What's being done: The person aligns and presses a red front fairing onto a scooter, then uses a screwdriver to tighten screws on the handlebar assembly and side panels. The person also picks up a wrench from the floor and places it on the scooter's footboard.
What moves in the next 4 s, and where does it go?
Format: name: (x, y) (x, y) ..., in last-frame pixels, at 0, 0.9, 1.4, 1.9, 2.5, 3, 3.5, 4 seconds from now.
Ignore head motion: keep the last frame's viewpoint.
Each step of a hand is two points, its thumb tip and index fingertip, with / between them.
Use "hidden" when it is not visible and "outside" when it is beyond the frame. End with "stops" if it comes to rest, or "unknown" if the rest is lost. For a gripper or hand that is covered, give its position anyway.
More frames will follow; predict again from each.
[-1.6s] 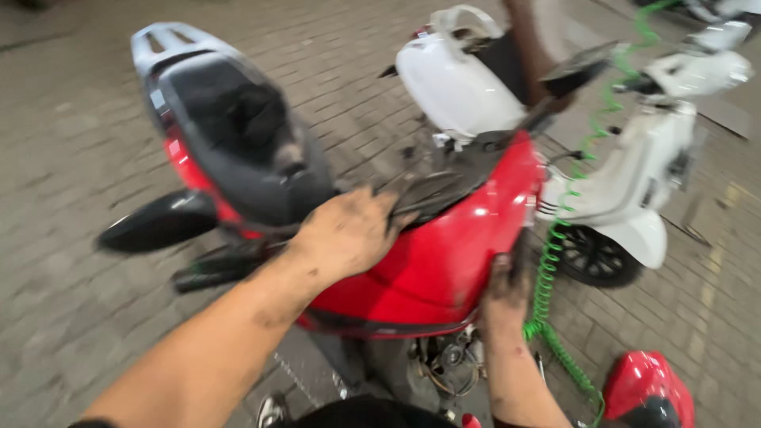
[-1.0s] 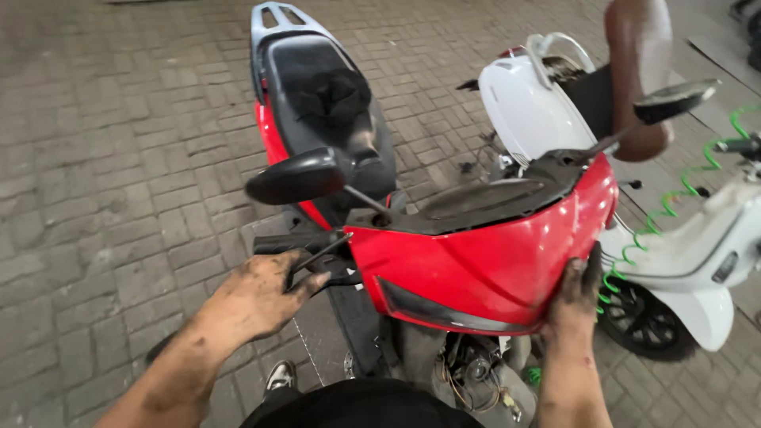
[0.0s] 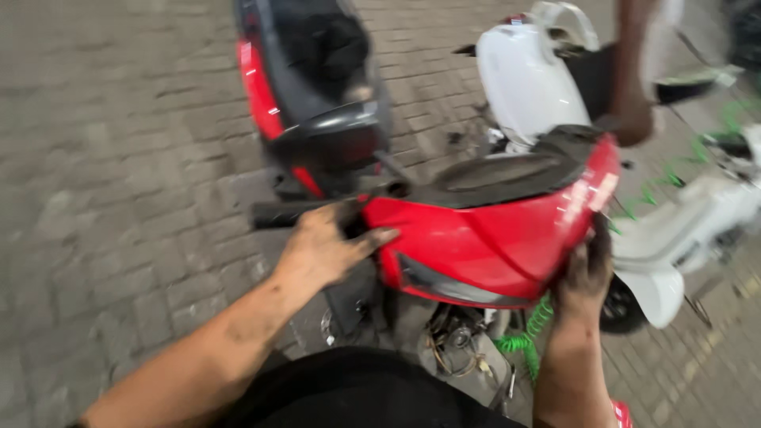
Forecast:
red front handlebar fairing: (499, 244) (615, 262) (567, 294) (533, 302) (497, 311) (553, 273) (503, 239) (479, 245)
black scooter handlebar assembly with mirrors: (499, 176) (541, 176) (548, 168) (547, 178) (562, 215) (510, 175) (512, 171) (484, 181)
long screwdriver with green and black handle: hidden (323, 291) (319, 290) (332, 248) hidden hidden (337, 288) (337, 288)
left hand: (390, 236)/(370, 210) (348, 276)/(351, 272) (358, 274)/(354, 270) (331, 219)/(341, 228) (374, 255)/(368, 230) (357, 268)/(362, 238) (384, 336)/(404, 315) (380, 258)/(383, 235)
right hand: (581, 241)/(598, 212) (586, 226)/(566, 220) (595, 234)/(571, 227) (564, 248)/(543, 240) (603, 283)/(574, 273) (603, 255)/(562, 233) (568, 270)/(575, 258) (516, 294)/(531, 273)

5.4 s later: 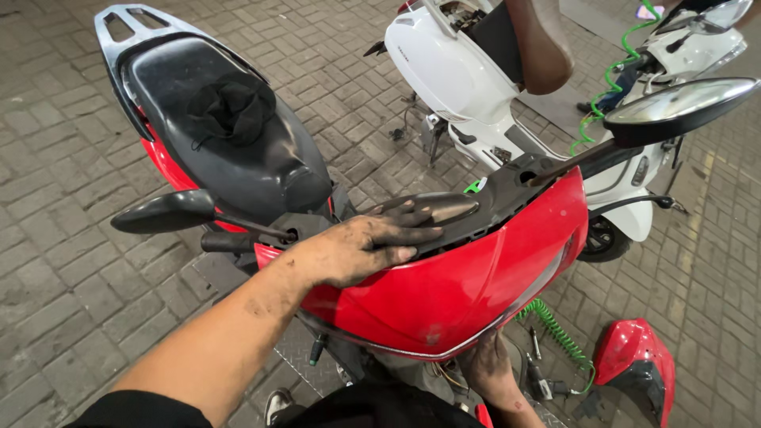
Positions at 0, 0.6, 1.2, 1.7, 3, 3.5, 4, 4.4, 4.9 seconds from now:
red front handlebar fairing: (458, 283) (462, 270) (454, 274) (452, 287) (444, 291) (441, 293) (439, 293) (437, 292) (425, 297)
left hand: (408, 259)/(436, 235) (441, 284)/(449, 220) (378, 318)/(369, 252) (379, 352)/(382, 284) (349, 366)/(281, 299) (346, 360)/(281, 300) (362, 386)/(279, 305) (364, 380)/(273, 298) (351, 377)/(272, 286)
right hand: (468, 339)/(484, 323) (477, 334)/(495, 307) (539, 213)/(575, 183) (545, 169)/(552, 143) (550, 148)/(560, 140) (539, 139)/(543, 131) (530, 140)/(537, 124) (530, 142)/(535, 123) (518, 235)/(512, 196)

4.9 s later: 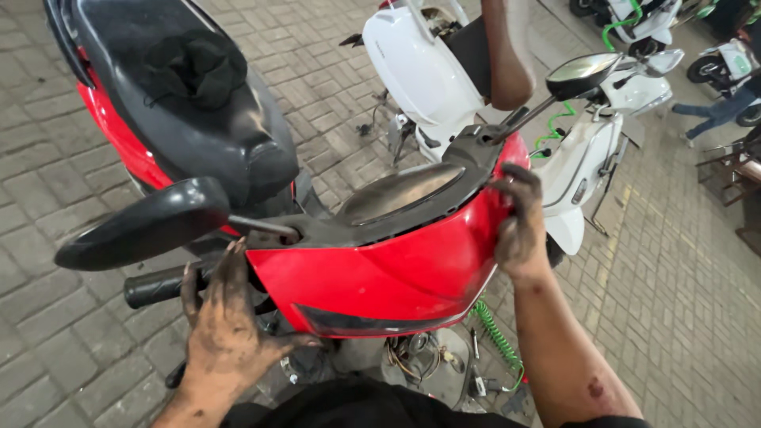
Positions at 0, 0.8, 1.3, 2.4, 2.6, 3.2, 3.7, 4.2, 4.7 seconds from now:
red front handlebar fairing: (404, 271) (388, 254) (415, 246) (412, 258) (409, 256) (453, 284) (445, 270) (433, 267) (414, 268)
black scooter handlebar assembly with mirrors: (401, 196) (414, 195) (427, 191) (451, 186) (448, 182) (398, 193) (412, 191) (413, 195) (417, 204)
left hand: (319, 349)/(243, 246) (314, 332)/(242, 235) (430, 282)/(431, 190) (468, 244)/(471, 185) (465, 245)/(470, 189) (465, 232)/(460, 190) (370, 318)/(390, 256) (354, 349)/(324, 254) (330, 319)/(309, 250)
right hand: (497, 218)/(494, 182) (433, 300)/(449, 281) (429, 312)/(472, 278) (488, 248)/(494, 234) (509, 185)/(517, 183) (497, 129)/(489, 125) (500, 130)/(501, 120) (503, 126)/(503, 119) (483, 218)/(475, 184)

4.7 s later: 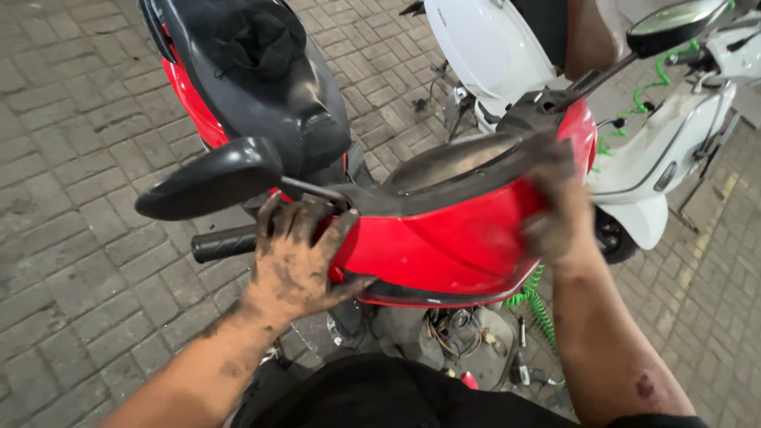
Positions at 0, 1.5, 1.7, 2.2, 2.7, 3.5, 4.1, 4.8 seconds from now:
black scooter handlebar assembly with mirrors: (454, 164) (439, 183) stops
left hand: (366, 280)/(349, 212) (339, 329)/(297, 278) (320, 344)/(299, 299) (311, 426)/(319, 392) outside (531, 410)/(512, 388) (641, 276)/(620, 255) (566, 222)/(539, 220)
right hand: (531, 187)/(526, 152) (534, 388)/(533, 365) (515, 421)/(516, 396) outside outside outside (664, 329)/(660, 327) (567, 149)/(548, 139)

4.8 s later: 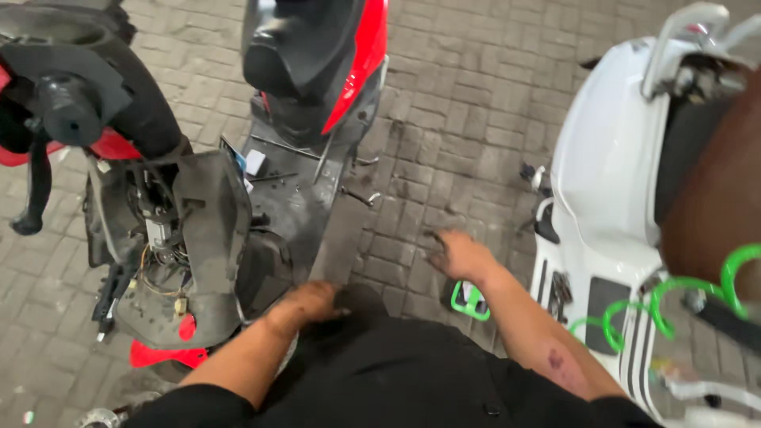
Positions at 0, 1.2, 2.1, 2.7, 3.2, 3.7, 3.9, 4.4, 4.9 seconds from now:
long screwdriver with green and black handle: (268, 178) (268, 178) (245, 175) (267, 40) (280, 58) (292, 64) (309, 74) (285, 83) (288, 64)
left hand: (346, 318)/(340, 291) (312, 191)/(306, 206) (282, 163)/(283, 170) (303, 122)/(305, 122) (276, 178)/(273, 188) (277, 185)/(276, 189) (270, 185)/(271, 187) (273, 157)/(271, 165) (238, 59)/(229, 69)
right hand: (429, 260)/(430, 233) (326, 41)/(320, 43) (292, 16)/(292, 26) (251, 12)/outside (289, 23)/(273, 10) (304, 30)/(290, 16) (320, 32)/(301, 22) (306, 44)/(292, 28) (299, 21)/(282, 27)

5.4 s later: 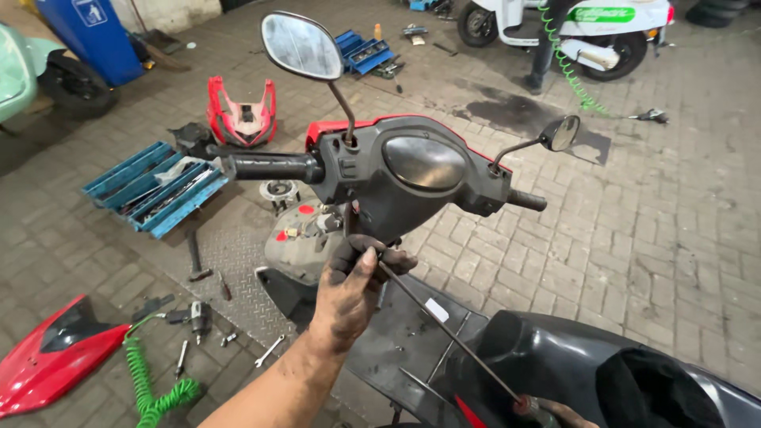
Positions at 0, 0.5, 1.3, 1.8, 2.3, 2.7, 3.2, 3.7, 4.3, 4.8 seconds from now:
long screwdriver with green and black handle: (478, 360) (418, 341) (427, 380) (445, 384) (476, 351) (439, 343) (417, 285) (420, 287) (408, 291) (429, 297)
small metal screw: hidden hidden (334, 257) (345, 264) (418, 221) (379, 203) (347, 162) (339, 153) (342, 144) hidden
left hand: (370, 252)/(379, 248) (309, 219)/(319, 218) (337, 259)/(348, 260) (345, 266)/(364, 257) (281, 145)/(291, 95) (330, 168)/(328, 109) (330, 165)/(330, 112) (332, 163)/(336, 115) (334, 164)/(338, 117) (330, 160)/(343, 116)
right hand: (529, 415)/(519, 392) (486, 410)/(479, 391) outside outside (508, 412)/(510, 397) outside/(484, 412) (471, 351)/(471, 337) (464, 355)/(470, 343) (436, 387)/(477, 351) (465, 391)/(512, 370)

